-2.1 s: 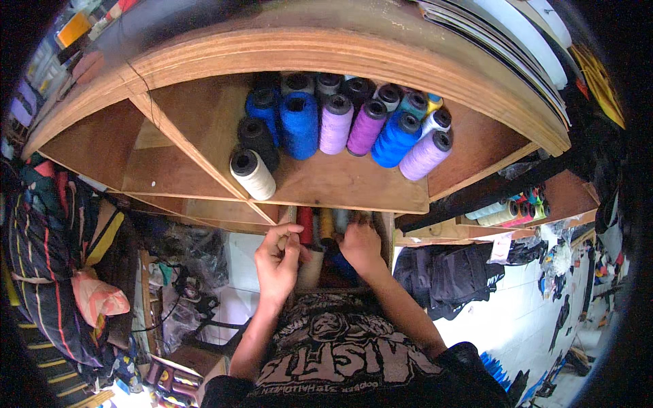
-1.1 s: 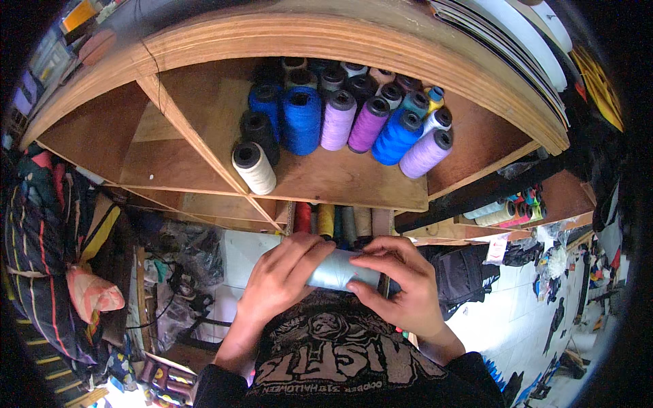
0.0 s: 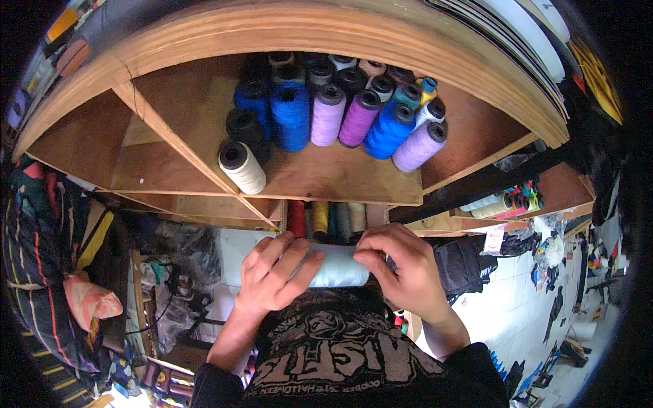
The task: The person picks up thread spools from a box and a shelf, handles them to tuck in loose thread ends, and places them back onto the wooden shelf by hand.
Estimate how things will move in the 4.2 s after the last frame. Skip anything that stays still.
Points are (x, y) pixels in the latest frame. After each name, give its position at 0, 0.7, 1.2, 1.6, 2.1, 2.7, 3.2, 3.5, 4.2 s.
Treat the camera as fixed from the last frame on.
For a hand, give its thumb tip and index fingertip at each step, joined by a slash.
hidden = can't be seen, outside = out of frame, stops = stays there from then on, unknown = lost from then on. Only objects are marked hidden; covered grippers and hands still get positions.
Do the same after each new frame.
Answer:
light blue thread spool: (333, 267) (298, 235) (278, 229) (279, 227) (272, 220) (325, 252) (316, 253) (308, 226) (277, 151)
left hand: (305, 265)/(317, 256) (280, 262)/(329, 243) (277, 252)/(307, 225) (276, 249)/(306, 222) (277, 243)/(295, 220) (315, 265)/(308, 225) (326, 265)/(303, 227) (311, 240)/(286, 208) (295, 227)/(263, 198)
right hand: (364, 256)/(368, 249) (394, 255)/(403, 223) (333, 273)/(329, 260) (318, 272)/(312, 258) (355, 286)/(349, 281) (349, 244)/(341, 231) (339, 232)/(329, 222) (325, 250)/(317, 219) (277, 173)/(299, 150)

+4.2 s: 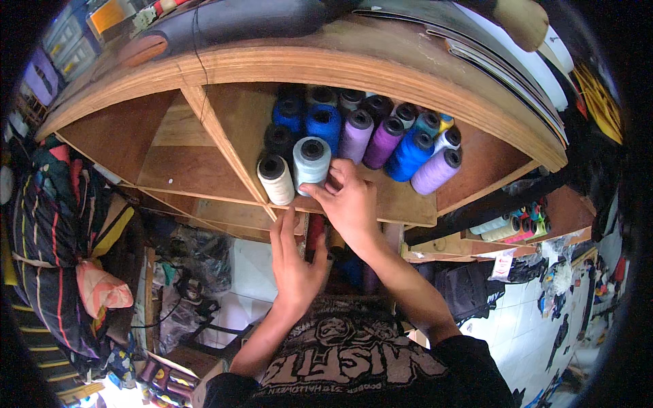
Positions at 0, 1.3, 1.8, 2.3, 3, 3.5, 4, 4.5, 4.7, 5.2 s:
cream thread spool: hidden (321, 278) (353, 248) (338, 226) (324, 218) (319, 216) (304, 221) (329, 227) (358, 268) (358, 237)
left hand: (317, 238)/(291, 208) (297, 246)/(296, 239) (326, 273)/(329, 242) (352, 272)/(319, 220) (345, 259)/(307, 215) (329, 255)/(315, 218) (329, 256)/(316, 219) (341, 269)/(327, 224) (338, 291)/(346, 246) (333, 266)/(328, 231)
right hand: (305, 187)/(326, 167) (339, 269)/(326, 253) (372, 254)/(374, 207) (347, 247)/(360, 227) (372, 217)/(362, 208) (395, 232)/(405, 206) (352, 265)/(348, 253) (413, 230)/(400, 232) (378, 235)/(375, 232) (362, 249)/(369, 250)

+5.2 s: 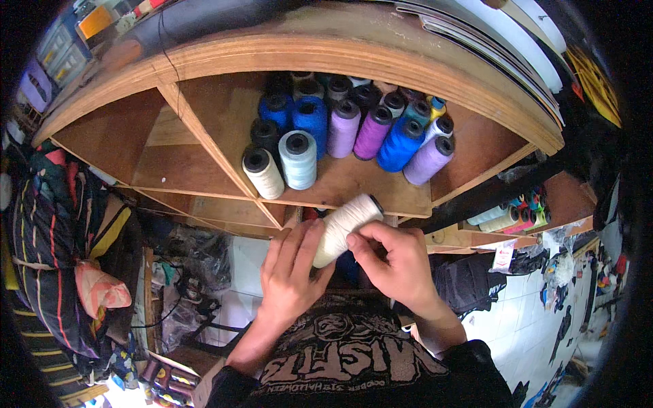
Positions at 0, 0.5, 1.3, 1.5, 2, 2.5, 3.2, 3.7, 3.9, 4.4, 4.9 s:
cream thread spool: (346, 228) (341, 230) (342, 156) (334, 153) stops
royal blue thread spool: (347, 265) (347, 265) (347, 265) (347, 265) (347, 265) (347, 271) (342, 231) (342, 239) (337, 235) (337, 242) (337, 241)
left hand: (325, 260)/(317, 223) (339, 263)/(314, 224) (337, 244)/(335, 223) (332, 244)/(331, 224) (301, 234)/(304, 227) (282, 233)/(289, 229) (309, 257)/(301, 218) (300, 248)/(305, 225) (308, 246)/(305, 221) (317, 247)/(315, 227) (315, 249)/(311, 226)
right hand: (352, 241)/(359, 242) (344, 245)/(357, 245) (340, 174)/(356, 151) (330, 171)/(348, 148) (353, 235)/(351, 227) (334, 266)/(348, 250) (379, 217)/(376, 232) (344, 260)/(349, 219) (324, 269)/(323, 225) (337, 236)/(339, 228) (337, 239)/(339, 227)

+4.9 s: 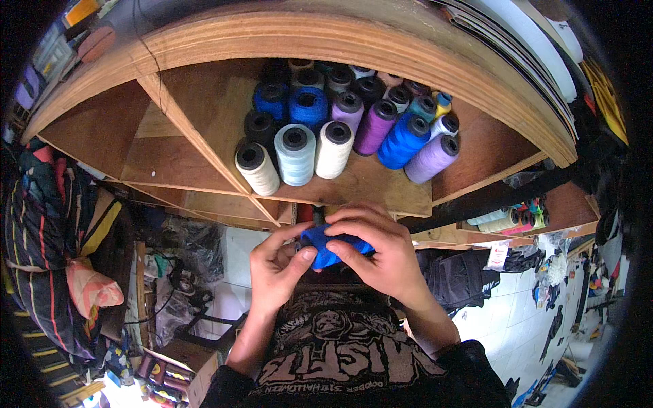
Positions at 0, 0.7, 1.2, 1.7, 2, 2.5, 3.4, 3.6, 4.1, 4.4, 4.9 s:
royal blue thread spool: (336, 245) (331, 246) (330, 239) (330, 243) (330, 237) (328, 239) (346, 252) (348, 255) (344, 255) (339, 250) (330, 246)
left hand: (312, 250)/(308, 226) (309, 245)/(306, 227) (290, 236)/(299, 229) (276, 236)/(295, 230) (274, 232)/(295, 227) (274, 233)/(295, 229) (300, 269)/(307, 228) (326, 284)/(309, 222) (329, 282)/(310, 225) (325, 277)/(304, 221) (314, 276)/(285, 217)
right hand: (335, 242)/(338, 229) (330, 258)/(331, 246) (411, 227)/(413, 218) (413, 244)/(424, 221) (361, 257)/(362, 229) (400, 227)/(396, 230) (355, 284)/(361, 230) (356, 283)/(363, 232) (351, 268)/(352, 251) (352, 266)/(362, 254) (336, 279)/(337, 241)

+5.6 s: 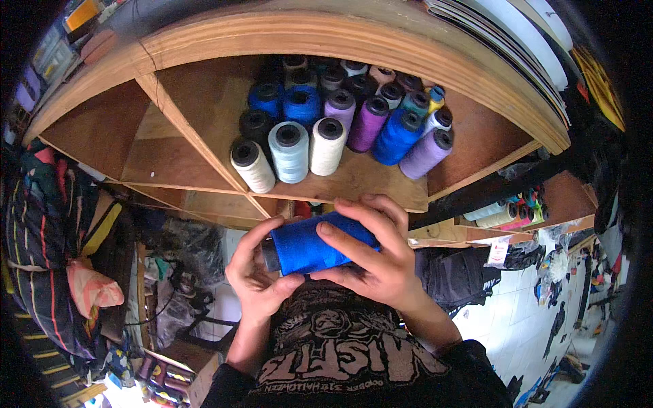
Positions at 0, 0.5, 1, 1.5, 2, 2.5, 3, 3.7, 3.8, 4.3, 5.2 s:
royal blue thread spool: (321, 244) (323, 236) (322, 236) (334, 219) (369, 146) stops
white thread spool: hidden hidden hidden hidden hidden hidden hidden (340, 243) (340, 247) (313, 213) (308, 211)
left hand: (306, 279)/(271, 218) (295, 277)/(266, 216) (297, 267)/(270, 216) (330, 243)/(301, 202) (338, 242)/(340, 231) (312, 232)/(314, 227) (309, 240)/(311, 234) (318, 258)/(312, 222) (318, 268)/(314, 228) (309, 254)/(281, 229) (303, 252)/(275, 230)
right hand: (324, 274)/(324, 233) (327, 282)/(323, 273) (322, 271)/(320, 241) (344, 237)/(354, 199) (353, 170)/(382, 148) (355, 244)/(362, 230) (333, 202)/(334, 190) (355, 259)/(362, 226) (359, 263)/(363, 222) (330, 256)/(345, 216) (330, 248)/(338, 235)

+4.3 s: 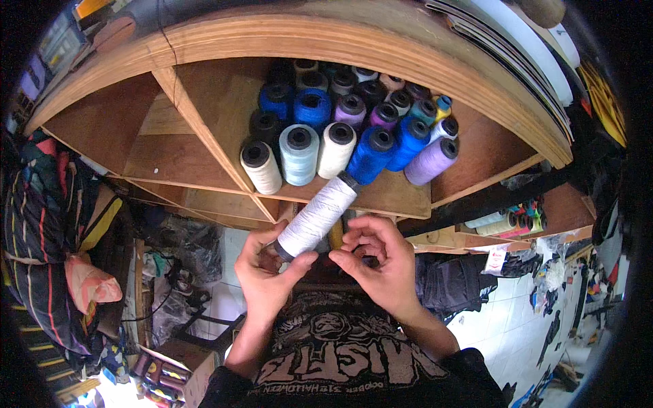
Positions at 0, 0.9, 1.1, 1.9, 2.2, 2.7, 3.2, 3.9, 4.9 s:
white thread spool: (317, 216) (312, 214) (324, 220) (332, 241) (331, 221) (336, 217) (355, 237) (400, 164) (398, 168)
yellow thread spool: (336, 235) (336, 235) (336, 235) (336, 235) (336, 235) (336, 235) (336, 235) (334, 220) (355, 251)
left hand: (312, 257)/(285, 231) (307, 255)/(279, 232) (299, 258)/(293, 238) (323, 272)/(311, 243) (328, 259)/(293, 237) (309, 251)/(307, 234) (306, 241)/(344, 242) (335, 242)/(331, 233) (343, 258)/(348, 237)
right hand: (334, 259)/(349, 220) (334, 251)/(342, 239) (329, 251)/(336, 239) (347, 257)/(350, 245) (342, 248)/(348, 245) (336, 246)/(348, 238) (351, 264)/(345, 211) (388, 179)/(407, 165) (399, 226)/(400, 210)

